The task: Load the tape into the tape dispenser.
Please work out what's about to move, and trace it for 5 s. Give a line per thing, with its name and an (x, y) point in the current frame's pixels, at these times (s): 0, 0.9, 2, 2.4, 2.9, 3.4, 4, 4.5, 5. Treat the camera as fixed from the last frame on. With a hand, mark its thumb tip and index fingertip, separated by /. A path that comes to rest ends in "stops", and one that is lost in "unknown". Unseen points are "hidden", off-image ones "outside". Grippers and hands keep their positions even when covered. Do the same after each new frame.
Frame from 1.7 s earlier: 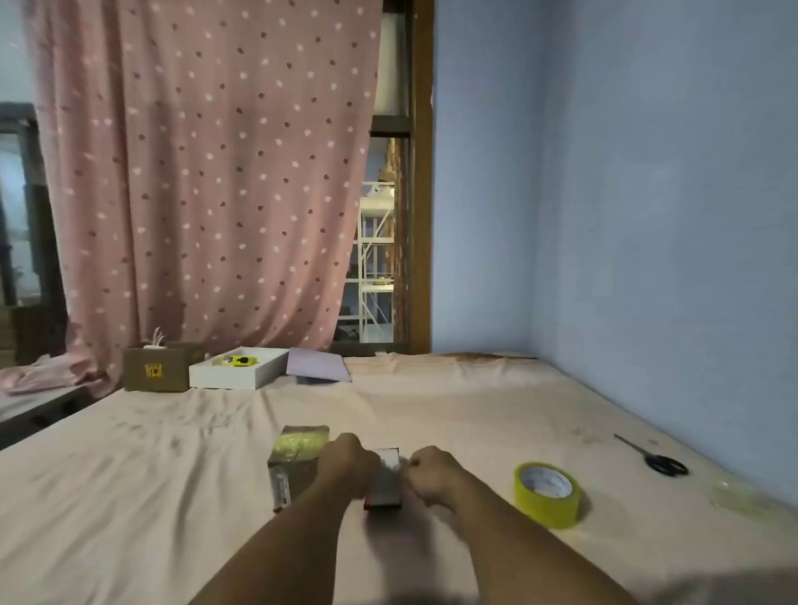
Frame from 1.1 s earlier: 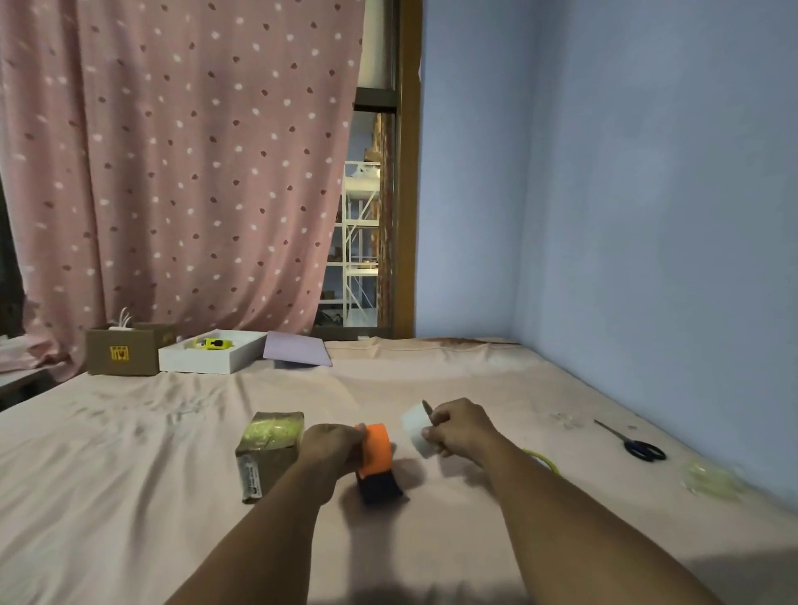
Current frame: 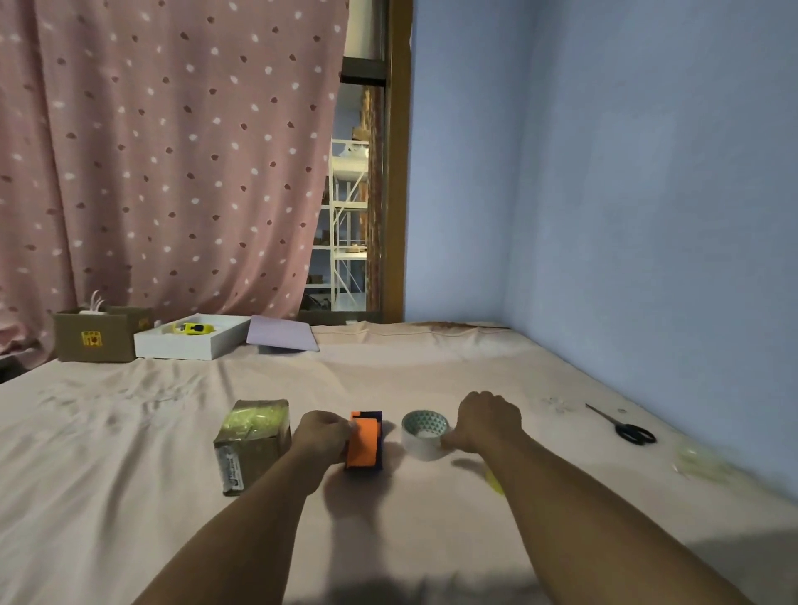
orange and blue tape dispenser: (363, 442) (365, 441) (353, 466) (348, 458) (350, 461) (348, 458) (346, 458) (348, 458) (345, 466)
yellow tape roll: (496, 480) (518, 479) (339, 450) (341, 453) stops
left hand: (353, 429)/(351, 438) (355, 427)/(354, 432) (350, 403)/(352, 417) (367, 441)/(352, 442) (365, 439)/(353, 442) (364, 436)/(358, 444) (363, 430)/(349, 446) (363, 431)/(349, 446) (373, 416)/(350, 439)
right hand: (439, 441)/(471, 414) (502, 437)/(500, 422) (381, 415)/(380, 422) (374, 414)/(379, 422) (365, 410)/(373, 412) (368, 407)/(373, 413) (385, 403)/(363, 412) (366, 398)/(359, 392) (367, 401)/(367, 408)

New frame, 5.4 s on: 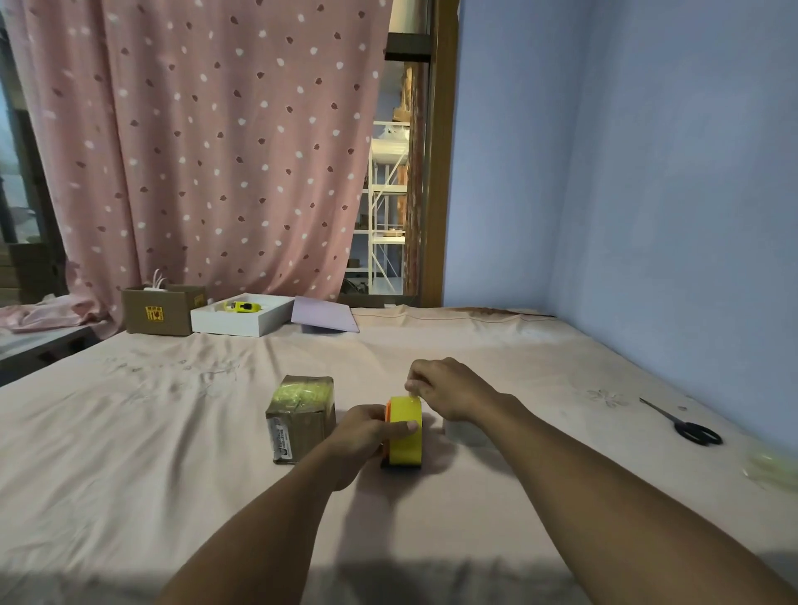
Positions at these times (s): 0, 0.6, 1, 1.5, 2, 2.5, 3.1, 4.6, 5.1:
orange and blue tape dispenser: (391, 443) (420, 436) (415, 428) (408, 429) (411, 433) (407, 453) (400, 450) (421, 450) (420, 456)
yellow tape roll: (405, 430) (403, 442) (407, 449) (402, 448) (403, 445) (404, 444) (405, 445) (408, 451) (408, 455)
left hand: (416, 429)/(413, 426) (411, 424)/(416, 430) (424, 441)/(418, 444) (415, 433)/(417, 438) (413, 425)/(414, 435) (417, 419)/(418, 431) (418, 426)/(416, 434) (420, 442)/(428, 445) (426, 415)/(416, 447)
right hand: (408, 381)/(412, 388) (408, 384)/(410, 386) (434, 387)/(433, 394) (441, 384)/(431, 382) (486, 410)/(483, 414) (399, 392)/(409, 410) (397, 391)/(405, 402) (413, 390)/(419, 401) (419, 411)/(423, 419)

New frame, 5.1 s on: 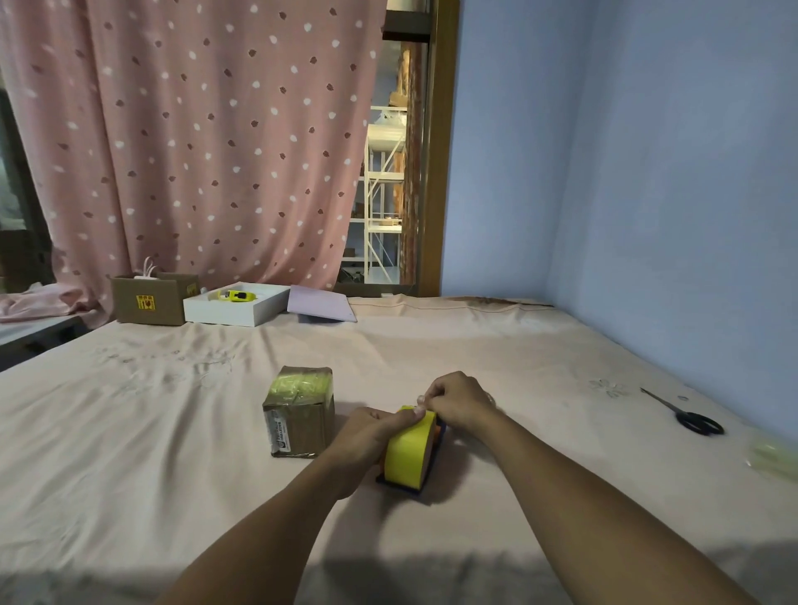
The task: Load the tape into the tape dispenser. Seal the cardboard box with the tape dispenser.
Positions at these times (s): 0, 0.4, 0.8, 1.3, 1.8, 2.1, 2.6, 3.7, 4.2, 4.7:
orange and blue tape dispenser: (424, 449) (422, 448) (421, 448) (422, 448) (416, 451) (418, 406) (429, 356) (365, 327) (396, 343) (380, 349)
yellow tape roll: (410, 448) (410, 446) (409, 451) (403, 455) (394, 463) (393, 419) (403, 362) (367, 368) (418, 374) (413, 370)
small cardboard box with label: (299, 410) (299, 410) (299, 410) (299, 410) (299, 410) (299, 410) (299, 410) (336, 423) (392, 417) (392, 417)
left hand: (429, 408)/(419, 440) (422, 448)/(432, 445) (427, 449)/(428, 454) (415, 434)/(424, 447) (406, 448)/(413, 451) (400, 404)/(413, 404) (408, 338)/(421, 338) (323, 394)/(327, 410) (321, 355)/(338, 382) (331, 348)/(344, 363)
right hand: (420, 403)/(425, 411) (423, 401)/(426, 409) (423, 402)/(427, 410) (431, 396)/(433, 404) (435, 410)/(446, 414) (435, 382)/(428, 383) (446, 329)/(415, 341) (367, 361)/(361, 327) (402, 361)/(388, 313) (395, 365)/(367, 316)

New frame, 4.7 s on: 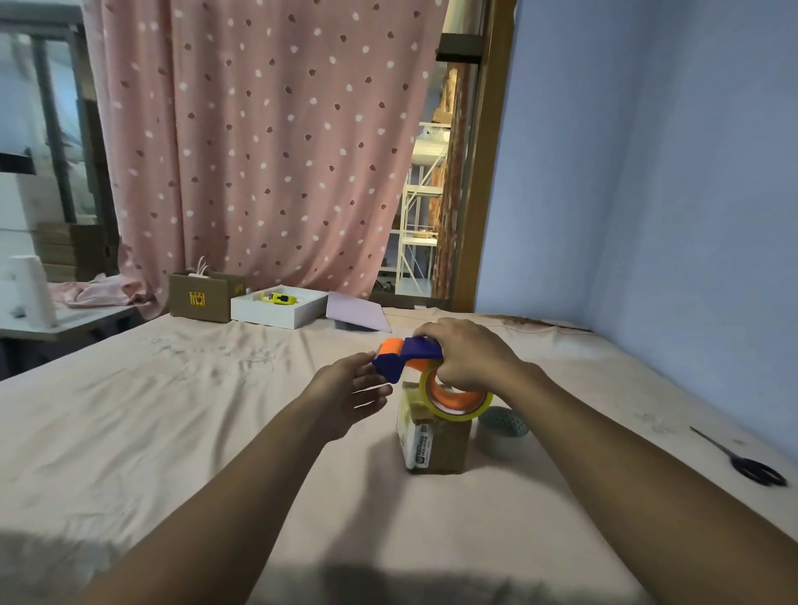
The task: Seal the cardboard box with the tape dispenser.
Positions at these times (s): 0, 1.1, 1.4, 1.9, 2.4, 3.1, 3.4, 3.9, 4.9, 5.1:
orange and blue tape dispenser: (424, 363) (428, 368) (453, 370) (460, 381) (465, 385) (472, 387) (483, 394) (541, 407) (538, 417) (527, 415)
yellow tape roll: (455, 387) (465, 379) (491, 381) (498, 394) (502, 404) (508, 415) (513, 422) (575, 436) (577, 434) (570, 432)
small cardboard box with label: (434, 430) (434, 430) (434, 430) (434, 430) (434, 430) (445, 436) (446, 436) (450, 433) (458, 440) (456, 442)
left hand: (376, 358)/(387, 374) (359, 391)/(372, 390) (353, 411)/(364, 412) (386, 426)/(375, 433) (398, 437)/(402, 468) (412, 386)/(433, 402) (417, 382)/(425, 399) (423, 383)/(428, 404) (497, 404)/(475, 400) (486, 412)/(473, 394)
right hand: (438, 380)/(413, 330) (441, 366)/(405, 330) (463, 368)/(428, 334) (472, 383)/(439, 347) (479, 389)/(447, 350) (490, 406)/(465, 361) (504, 415)/(476, 367) (572, 422)/(531, 380) (546, 415)/(513, 383) (540, 409)/(505, 387)

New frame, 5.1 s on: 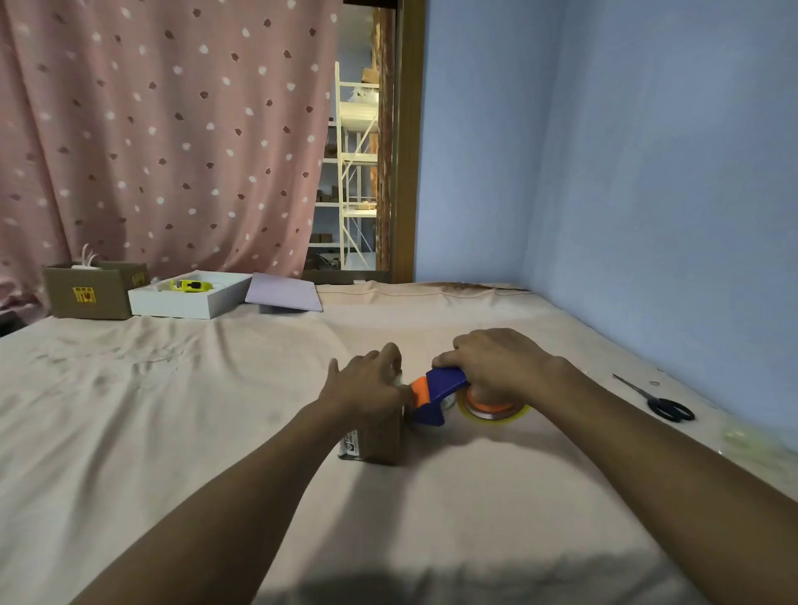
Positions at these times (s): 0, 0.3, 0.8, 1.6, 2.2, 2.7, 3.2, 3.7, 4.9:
orange and blue tape dispenser: (449, 387) (443, 386) (438, 386) (454, 399) (422, 395) (414, 396) (417, 377) (440, 340) (382, 325)
yellow tape roll: (493, 399) (486, 396) (481, 389) (490, 429) (468, 411) (459, 400) (461, 372) (460, 377) (363, 372)
small cardboard box with label: (373, 427) (373, 427) (373, 427) (361, 430) (338, 435) (338, 436) (339, 436) (338, 424) (354, 428)
left hand: (408, 389)/(396, 371) (409, 390)/(403, 368) (406, 383)/(401, 366) (395, 379)/(385, 361) (374, 382)/(368, 366) (377, 384)/(369, 385) (374, 385)/(373, 370) (352, 371)/(360, 355) (337, 391)/(351, 387)
right hand: (462, 379)/(427, 360) (455, 376)/(423, 360) (447, 377)/(425, 361) (473, 401)/(442, 361) (437, 387)/(406, 372) (426, 385)/(409, 371) (424, 356)/(423, 346) (463, 354)/(444, 327) (366, 357)/(370, 348)

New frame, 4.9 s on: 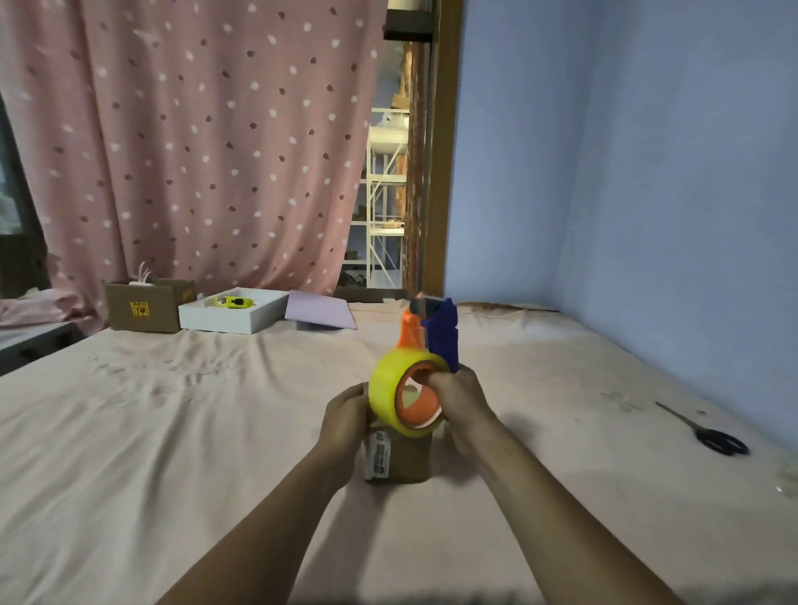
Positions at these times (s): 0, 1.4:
orange and blue tape dispenser: (428, 347) (418, 436)
yellow tape roll: (409, 392) (412, 469)
small cardboard box with label: (398, 447) (332, 424)
left hand: (382, 410)/(394, 406) (317, 372)/(330, 372)
right hand: (414, 378)/(415, 369) (428, 456)/(434, 460)

